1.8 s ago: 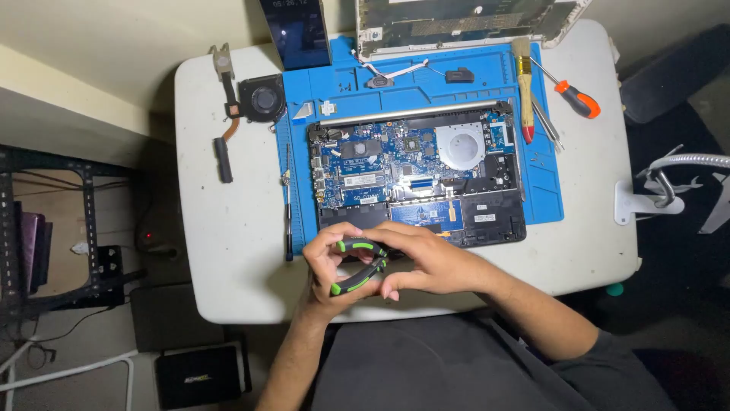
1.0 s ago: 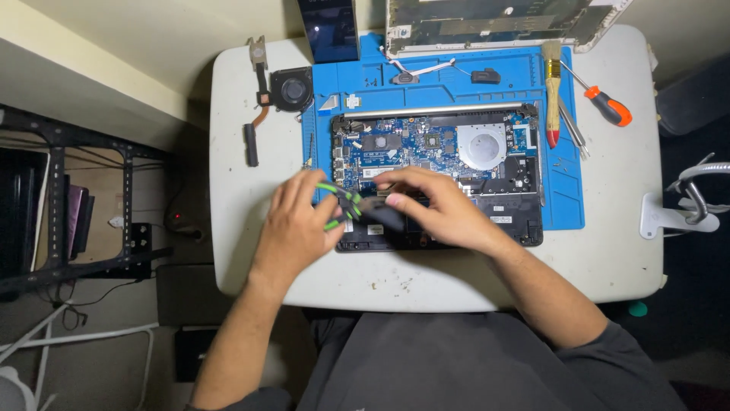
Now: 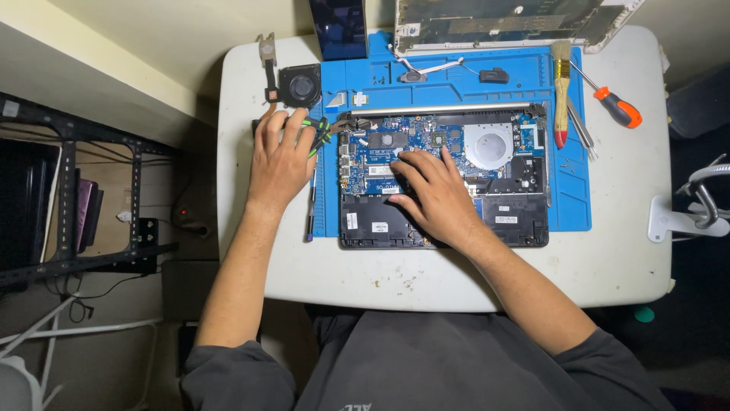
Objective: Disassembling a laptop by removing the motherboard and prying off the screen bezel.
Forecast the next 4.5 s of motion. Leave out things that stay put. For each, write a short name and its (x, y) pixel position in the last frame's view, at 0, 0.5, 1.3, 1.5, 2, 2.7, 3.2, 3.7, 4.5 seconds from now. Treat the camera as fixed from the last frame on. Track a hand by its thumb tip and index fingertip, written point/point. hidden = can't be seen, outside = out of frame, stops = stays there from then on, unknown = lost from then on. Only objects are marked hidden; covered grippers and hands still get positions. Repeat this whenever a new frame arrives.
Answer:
green and black pliers: (318, 131) (327, 133) (344, 134) (345, 131) (340, 117) (335, 99) (408, 107) hidden hidden
left hand: (306, 142)/(308, 135) (318, 143)/(320, 149) (329, 142)/(332, 131) (330, 140)/(333, 135) (329, 126)/(332, 131) (311, 89)/(328, 78) (381, 125)/(407, 85) (513, 109)/(539, 96) (527, 119)/(529, 116)
right hand: (389, 197)/(394, 164) (389, 198)/(393, 165) (389, 198)/(393, 166) (389, 198)/(394, 162) (389, 201)/(394, 161) (388, 203)/(394, 160) (392, 200)/(398, 160) (400, 186)/(406, 180) (403, 188)/(406, 180)

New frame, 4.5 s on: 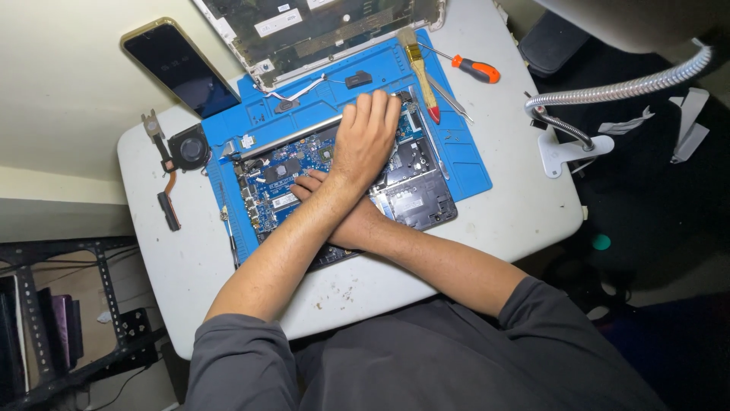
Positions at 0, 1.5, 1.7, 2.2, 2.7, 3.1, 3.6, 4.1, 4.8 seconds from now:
green and black pliers: hidden (389, 92) (383, 80) (374, 77) (430, 79) (494, 128) (501, 138) (499, 126) (499, 126)
left hand: (385, 110)/(384, 108) (370, 97)/(379, 66) (362, 88)/(375, 63) (363, 93)/(368, 66) (437, 100)/(426, 61) (489, 150)/(502, 117) (484, 154)/(514, 128) (462, 150)/(481, 116) (224, 252)/(211, 245)
right hand: (303, 210)/(308, 200) (304, 218)/(304, 193) (304, 218)/(297, 186) (304, 219)/(295, 186) (304, 217)/(305, 195) (318, 208)/(320, 188) (326, 205)/(331, 189) (316, 209)/(323, 197) (292, 211)/(287, 184)

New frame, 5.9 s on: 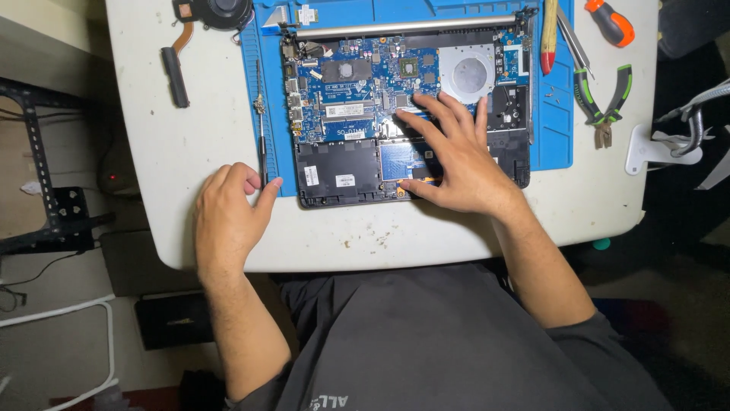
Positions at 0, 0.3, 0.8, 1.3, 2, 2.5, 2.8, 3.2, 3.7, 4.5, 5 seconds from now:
thin precision screwdriver: (261, 126) (258, 128) (253, 129) (275, 137) (389, 160) (365, 154) (262, 129) (249, 119) (256, 126) stops
orange touchpad button board: (411, 186) (411, 186) (411, 186) (411, 186) (422, 184) (426, 191) (445, 174) (467, 50) outside (345, 13) (333, 21)
left hand: (274, 184)/(255, 190) (267, 182)/(256, 194) (254, 182)/(251, 192) (266, 201)/(271, 187) (383, 215)/(391, 210) (378, 209)/(383, 203) (280, 183)/(272, 172) (264, 175)/(256, 159) stops
right hand: (402, 188)/(398, 116) (417, 178)/(421, 109) (433, 187)/(436, 118) (440, 202)/(446, 167) (446, 193)/(450, 161) (446, 192)/(441, 188) (473, 172)/(464, 172) (495, 55)/(480, 53) outside outside (343, 5)/(337, 7)

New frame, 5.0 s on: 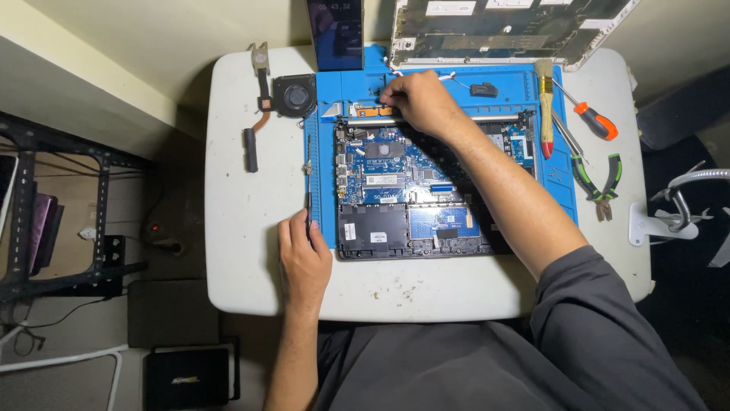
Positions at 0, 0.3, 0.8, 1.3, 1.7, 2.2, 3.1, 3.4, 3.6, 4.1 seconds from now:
small blue daughterboard: (524, 145) (524, 145) (524, 145) (524, 145) (526, 149) (528, 146) (374, 101) (367, 107) stops
left hand: (310, 224)/(307, 212) (310, 224)/(307, 212) (317, 222)/(306, 209) (339, 209)/(319, 195) (343, 211)/(325, 197) (337, 212)/(326, 205) (340, 220)/(336, 216) stops
right hand: (385, 101)/(380, 101) (396, 98)/(396, 98) (481, 123)/(482, 116) (516, 168)/(551, 149) (510, 169)/(542, 153) (526, 163)/(555, 153) (390, 109)/(379, 91) (383, 112)/(375, 92) (377, 114)/(377, 95) (378, 107)/(381, 94)

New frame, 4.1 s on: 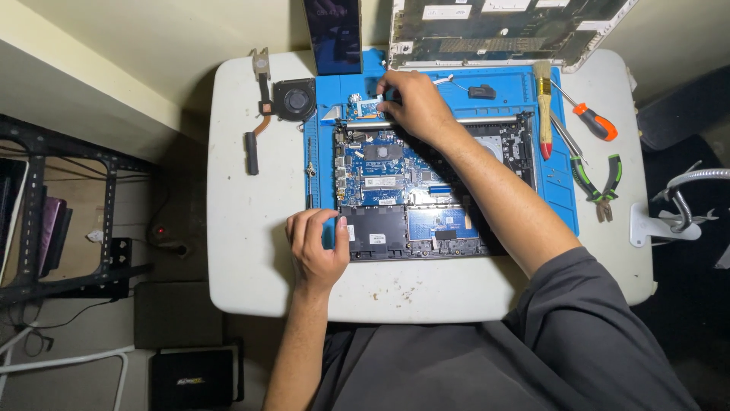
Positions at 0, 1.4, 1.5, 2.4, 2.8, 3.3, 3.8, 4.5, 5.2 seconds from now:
blue laptop motherboard: (392, 166) (397, 167) (395, 166) (397, 164) (402, 175) (419, 114) (288, 105) (267, 159) (269, 168)
left hand: (339, 220)/(336, 216) (370, 210)/(340, 188) (367, 207)/(340, 185) (335, 193)/(321, 193) (343, 213)/(324, 199) (353, 137)/(351, 119) (254, 176)/(247, 154) (272, 227)/(267, 227) (276, 231)/(270, 230)
right hand: (377, 110)/(380, 97) (479, 187)/(483, 170) (476, 187)/(481, 176) (473, 183)/(471, 164) (482, 195)/(480, 173) (506, 144)/(511, 118) (538, 115)/(556, 106) (552, 126)/(570, 114) (552, 126)/(569, 115)

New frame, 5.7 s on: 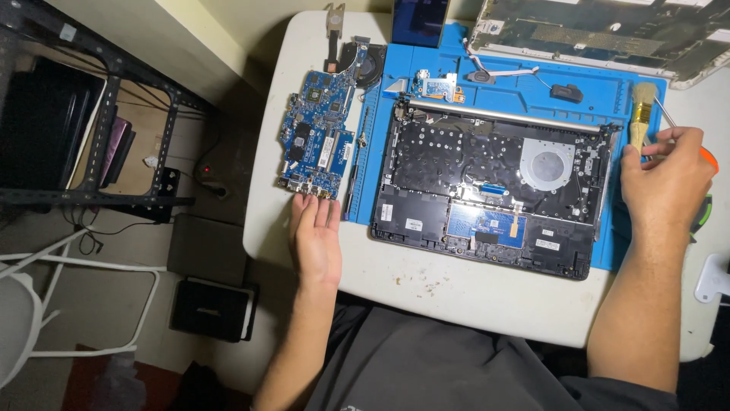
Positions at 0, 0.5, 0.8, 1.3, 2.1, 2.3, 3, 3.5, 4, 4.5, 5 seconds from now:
wooden paintbrush with red tip: (640, 123) (644, 124) (665, 133) (698, 174) outside outside outside outside outside hidden hidden
thin black wire: hidden hidden hidden hidden hidden hidden (621, 175) (588, 151) (687, 120) (588, 78) (537, 81)
left hand: (313, 200)/(307, 188) (325, 206)/(309, 185) (412, 211)/(413, 195) (434, 219)/(430, 207) (425, 203)/(417, 185) stops
right hand: (634, 150)/(663, 142) (642, 154)/(667, 143) (647, 164)/(674, 145) (638, 200)/(671, 183) (559, 219)/(591, 197) (583, 208)/(590, 205) (655, 170)/(653, 171) (604, 143)/(602, 146) outside (627, 64)/(630, 70) (549, 75)/(559, 79)

